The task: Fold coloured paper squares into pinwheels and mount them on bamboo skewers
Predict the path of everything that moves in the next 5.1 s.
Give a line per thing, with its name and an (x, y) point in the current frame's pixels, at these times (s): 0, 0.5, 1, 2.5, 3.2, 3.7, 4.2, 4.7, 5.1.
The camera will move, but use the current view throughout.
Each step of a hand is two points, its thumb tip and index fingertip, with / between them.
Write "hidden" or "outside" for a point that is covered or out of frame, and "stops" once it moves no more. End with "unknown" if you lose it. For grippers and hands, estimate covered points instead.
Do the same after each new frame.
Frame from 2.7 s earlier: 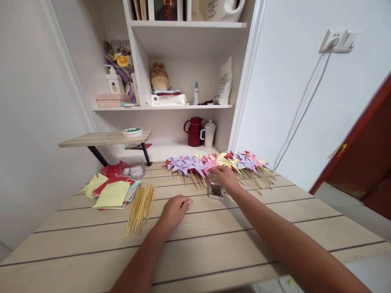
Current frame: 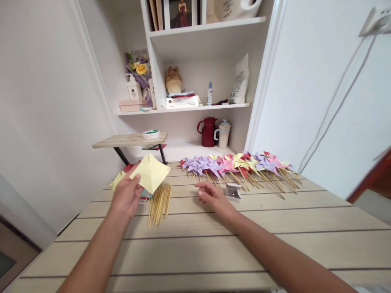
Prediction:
pale yellow paper square with diagonal slits: (150, 173) (202, 188) (203, 185) (204, 188) (202, 187) (201, 188) (184, 185) (193, 186) (197, 186)
left hand: (144, 177)/(142, 167) (197, 186)/(196, 180) (197, 185)/(198, 178) (207, 195)/(211, 188) (208, 194)/(210, 184) (204, 190)/(203, 180) (185, 184)/(183, 181) (191, 183)/(191, 177) (197, 186)/(199, 182)
right hand: (199, 192)/(197, 189) (207, 187)/(206, 181) (209, 186)/(209, 181) (210, 186)/(210, 174) (211, 187)/(211, 173) (211, 189)/(209, 175) (205, 200)/(207, 174) (202, 200)/(200, 198) (204, 192)/(206, 196)

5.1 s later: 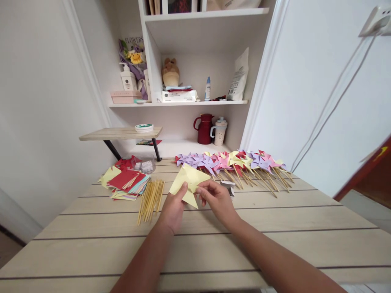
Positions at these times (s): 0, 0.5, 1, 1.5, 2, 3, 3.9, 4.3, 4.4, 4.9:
pale yellow paper square with diagonal slits: (189, 182) (190, 182) (191, 184) (193, 184) (206, 181) (200, 179) (204, 180) (200, 184) stops
left hand: (190, 183)/(192, 179) (192, 185)/(196, 191) (198, 192)/(199, 195) (191, 190)/(195, 191) (200, 194)/(188, 177) (212, 189)/(206, 183) (186, 180)/(195, 183) (196, 184)/(196, 185) (198, 186)/(197, 189) (193, 185)/(191, 196)
right hand: (197, 189)/(198, 193) (196, 189)/(199, 196) (197, 188)/(201, 195) (203, 187)/(207, 166) (208, 179)/(209, 182) (206, 179)/(212, 182) (209, 176)/(216, 180) (205, 179)/(213, 182) (205, 179)/(213, 183) (205, 181)/(212, 178)

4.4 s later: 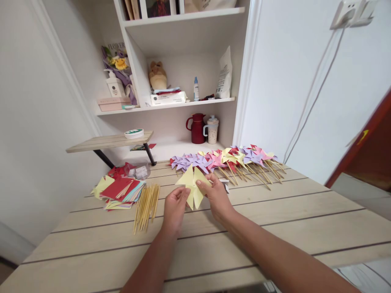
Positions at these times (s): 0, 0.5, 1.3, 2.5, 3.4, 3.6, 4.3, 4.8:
pale yellow paper square with diagonal slits: (193, 186) (190, 186) (193, 183) (194, 189) (186, 191) (187, 191) (190, 183) (193, 188)
left hand: (190, 188)/(191, 191) (186, 188)/(185, 199) (184, 188)/(181, 182) (176, 184)/(183, 184) (184, 187)/(182, 198) (185, 186)/(183, 199) (192, 191)/(187, 183) (192, 192)/(190, 184)
right hand: (197, 181)/(206, 183) (197, 182)/(205, 178) (200, 186)/(197, 186) (196, 184)/(199, 187) (189, 194)/(194, 197) (188, 197)/(192, 198) (193, 192)/(198, 196) (195, 192)/(199, 195)

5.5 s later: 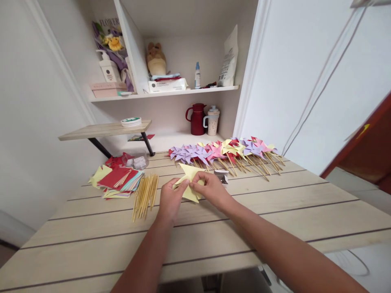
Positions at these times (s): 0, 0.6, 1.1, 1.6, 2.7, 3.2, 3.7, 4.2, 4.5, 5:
pale yellow paper square with diagonal slits: (190, 181) (184, 179) (192, 180) (192, 181) (191, 191) (192, 190) (169, 177) (174, 179) (176, 182) (177, 181)
left hand: (191, 180)/(189, 180) (182, 176)/(180, 175) (190, 178)/(187, 177) (184, 177)/(186, 176) (191, 187)/(188, 192) (190, 186)/(186, 189) (169, 177)/(168, 177) (175, 180)/(174, 181) (178, 184)/(178, 185) (179, 184)/(179, 185)
right hand: (191, 184)/(196, 188) (192, 175)/(195, 163) (188, 182)/(188, 181) (189, 183)/(189, 181) (190, 194)/(191, 193) (190, 191)/(191, 190) (193, 184)/(188, 173) (183, 188)/(184, 188) (182, 188)/(185, 191) (183, 186)/(188, 191)

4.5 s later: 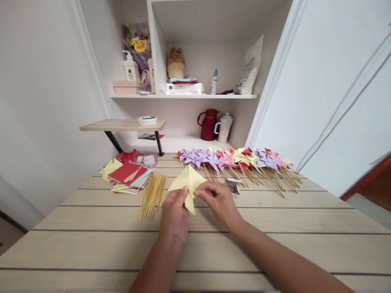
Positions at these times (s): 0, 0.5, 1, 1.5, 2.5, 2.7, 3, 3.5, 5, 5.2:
pale yellow paper square with diagonal slits: (189, 184) (190, 183) (191, 183) (185, 184) (206, 182) (214, 174) (212, 175) (207, 178) (195, 173) (196, 173)
left hand: (191, 186)/(190, 188) (193, 186)/(191, 188) (194, 187)/(191, 188) (187, 185)/(186, 186) (182, 175)/(181, 169) (183, 165)/(191, 169) (211, 180)/(205, 173) (208, 181)/(206, 177) (197, 177)/(195, 175) (197, 177)/(195, 175)
right hand: (195, 191)/(196, 195) (196, 189)/(200, 195) (196, 189)/(201, 195) (201, 185)/(206, 167) (207, 182)/(205, 181) (216, 174)/(212, 171) (214, 175)/(211, 173) (209, 179)/(207, 177) (201, 183)/(203, 185) (200, 183)/(201, 183)

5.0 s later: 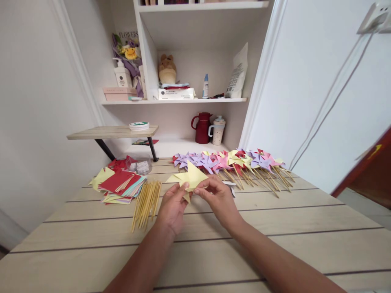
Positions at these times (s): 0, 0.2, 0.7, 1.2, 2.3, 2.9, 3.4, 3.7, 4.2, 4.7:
pale yellow paper square with diagonal slits: (189, 179) (190, 179) (190, 179) (191, 179) (196, 179) (195, 180) (194, 180) (197, 183) (197, 189) (203, 180)
left hand: (191, 183)/(189, 181) (191, 183)/(189, 181) (192, 184)/(190, 182) (195, 185)/(192, 183) (198, 186)/(197, 185) (198, 185)/(197, 191) (194, 185)/(193, 190) (194, 186)/(193, 192) (198, 190)/(198, 196) (192, 181)/(185, 173)
right hand: (195, 189)/(197, 191) (194, 189)/(195, 189) (196, 186)/(198, 192) (196, 186)/(201, 193) (198, 184)/(209, 192) (199, 184)/(207, 191) (202, 184)/(202, 174) (199, 189)/(202, 167) (201, 189)/(202, 190) (204, 181)/(203, 181)

